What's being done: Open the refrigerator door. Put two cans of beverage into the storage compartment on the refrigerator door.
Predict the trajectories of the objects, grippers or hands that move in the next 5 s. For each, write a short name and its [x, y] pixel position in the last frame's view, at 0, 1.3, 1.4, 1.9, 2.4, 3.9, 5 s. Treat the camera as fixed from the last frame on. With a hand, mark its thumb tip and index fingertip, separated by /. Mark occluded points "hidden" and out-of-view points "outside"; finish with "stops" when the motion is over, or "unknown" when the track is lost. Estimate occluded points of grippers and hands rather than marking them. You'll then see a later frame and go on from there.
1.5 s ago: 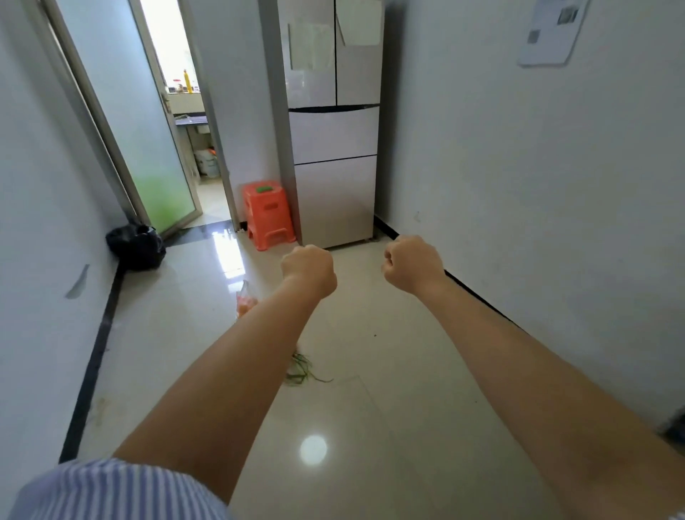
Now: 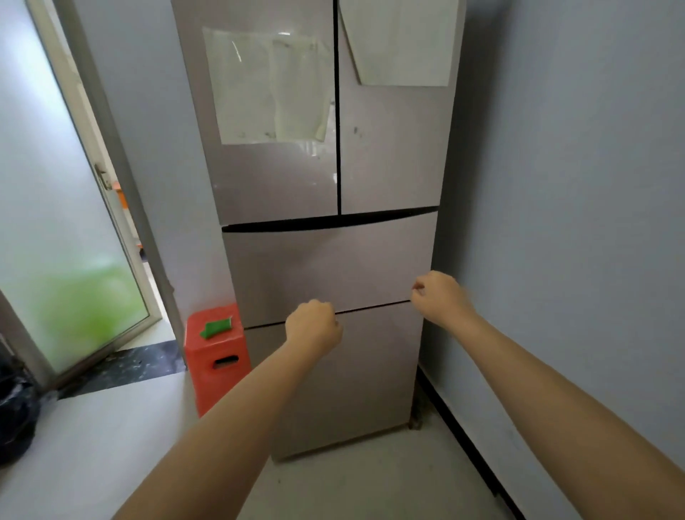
left upper refrigerator door: [268, 107] [238, 129] [230, 131] [128, 129] [154, 153] [154, 153] hidden
right upper refrigerator door: [394, 102] [392, 121] [401, 123] [450, 114] [512, 75] hidden hidden
left hand: [331, 316]/[322, 316] [312, 198]/[312, 211] [307, 204]/[310, 215] [346, 251]/[333, 249] [445, 183]/[446, 169] outside outside
right hand: [419, 287]/[419, 296] [367, 204]/[360, 211] [375, 205]/[367, 212] [434, 224]/[443, 216] [472, 201]/[467, 187] outside outside

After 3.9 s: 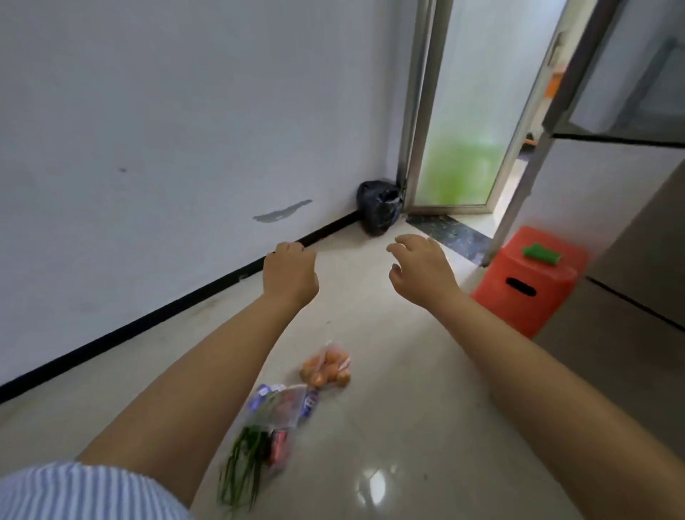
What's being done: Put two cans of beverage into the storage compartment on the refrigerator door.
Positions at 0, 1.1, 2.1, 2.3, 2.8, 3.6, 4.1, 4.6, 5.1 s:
red Coca-Cola can: [278, 446] [278, 446] [278, 446] [278, 446] [275, 453] [273, 435] [257, 411] [270, 416] [262, 407]
clear plastic bag with red print: [278, 418] [278, 418] [278, 418] [276, 428] [278, 425] [262, 436] [265, 432] [278, 421] [273, 433]
left hand: [303, 265]/[307, 255] [184, 418]/[189, 417] [262, 437]/[266, 431] [263, 433]/[268, 426] [256, 443]/[260, 436] [264, 450]/[271, 421] [258, 424]/[253, 404] [266, 427]/[263, 403] [264, 420]/[256, 402]
right hand: [403, 283]/[397, 270] [237, 412]/[242, 416] [284, 451]/[284, 439] [296, 475]/[288, 464] [269, 453]/[278, 445] [262, 434]/[268, 430] [266, 451]/[264, 448] [308, 409]/[314, 409] [294, 407]/[304, 400]

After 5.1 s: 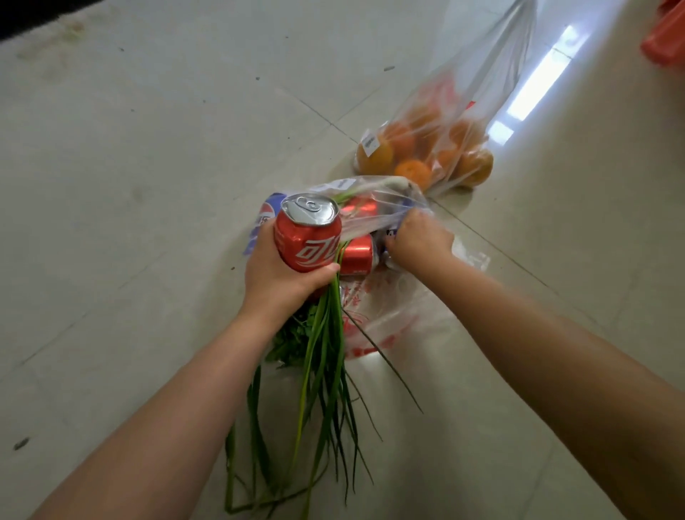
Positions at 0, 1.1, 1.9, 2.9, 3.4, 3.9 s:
red Coca-Cola can: [308, 234] [297, 268] hidden hidden hidden hidden
blue Pepsi can: [396, 223] [405, 351] hidden hidden hidden hidden
left hand: [337, 265]/[295, 216] [318, 279]/[284, 209] unknown
right hand: [394, 230]/[412, 213] [378, 345]/[389, 310] unknown

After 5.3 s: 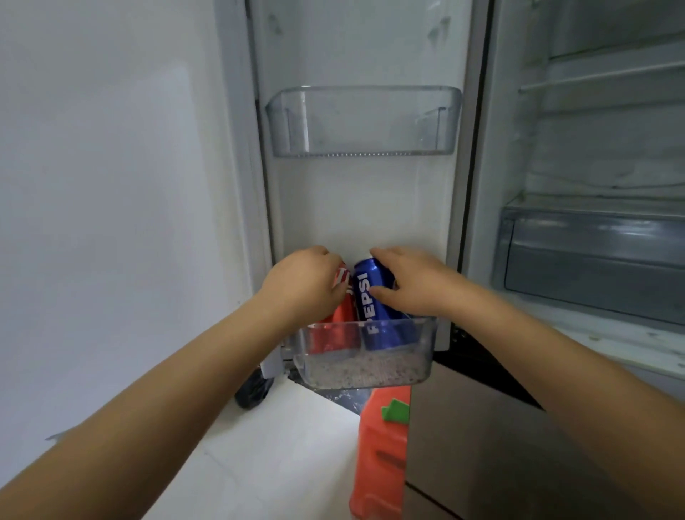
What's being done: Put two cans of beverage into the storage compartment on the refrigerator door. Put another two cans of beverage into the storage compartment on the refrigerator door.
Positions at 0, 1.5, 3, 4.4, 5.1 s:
right hand: [364, 285]/[364, 238] outside outside outside outside

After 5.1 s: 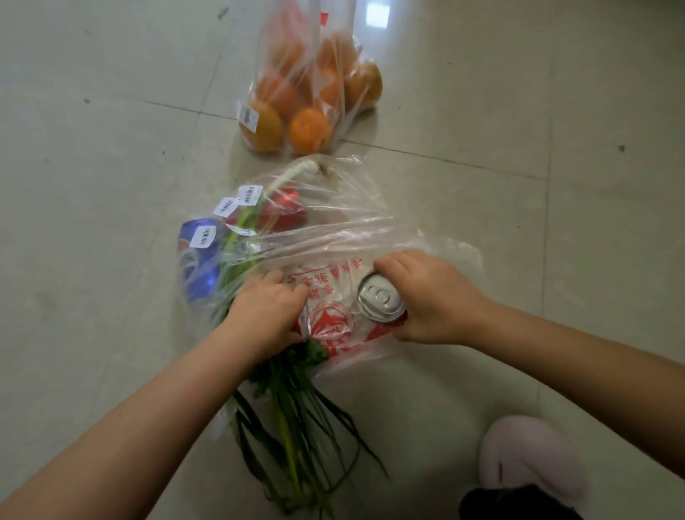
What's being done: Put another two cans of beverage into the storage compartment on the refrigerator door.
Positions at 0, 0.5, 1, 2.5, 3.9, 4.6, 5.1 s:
red Coca-Cola can: [383, 299] [401, 253] [407, 245] hidden hidden hidden hidden
red Coca-Cola can: hidden [319, 300] [345, 290] hidden hidden hidden hidden
left hand: [307, 321]/[308, 281] [327, 320]/[334, 252] [329, 316]/[332, 250] unknown
right hand: [385, 338]/[378, 278] [391, 274]/[398, 221] [408, 266]/[409, 210] unknown

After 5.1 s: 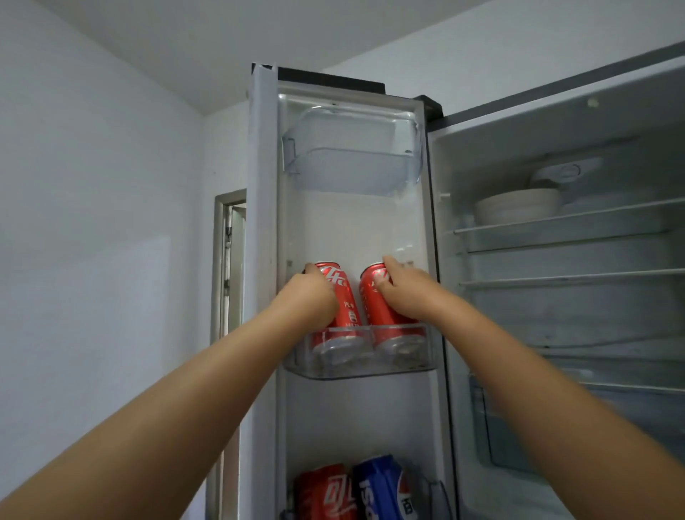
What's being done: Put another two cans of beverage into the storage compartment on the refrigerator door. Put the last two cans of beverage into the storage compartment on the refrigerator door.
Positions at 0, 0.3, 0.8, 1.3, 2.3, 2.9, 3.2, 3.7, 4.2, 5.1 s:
red Coca-Cola can: [390, 308] [398, 310] [365, 364] hidden hidden hidden hidden hidden hidden hidden
left hand: [326, 286]/[303, 265] [303, 320]/[297, 311] outside unknown
right hand: [376, 273]/[381, 261] [367, 312]/[372, 303] outside unknown

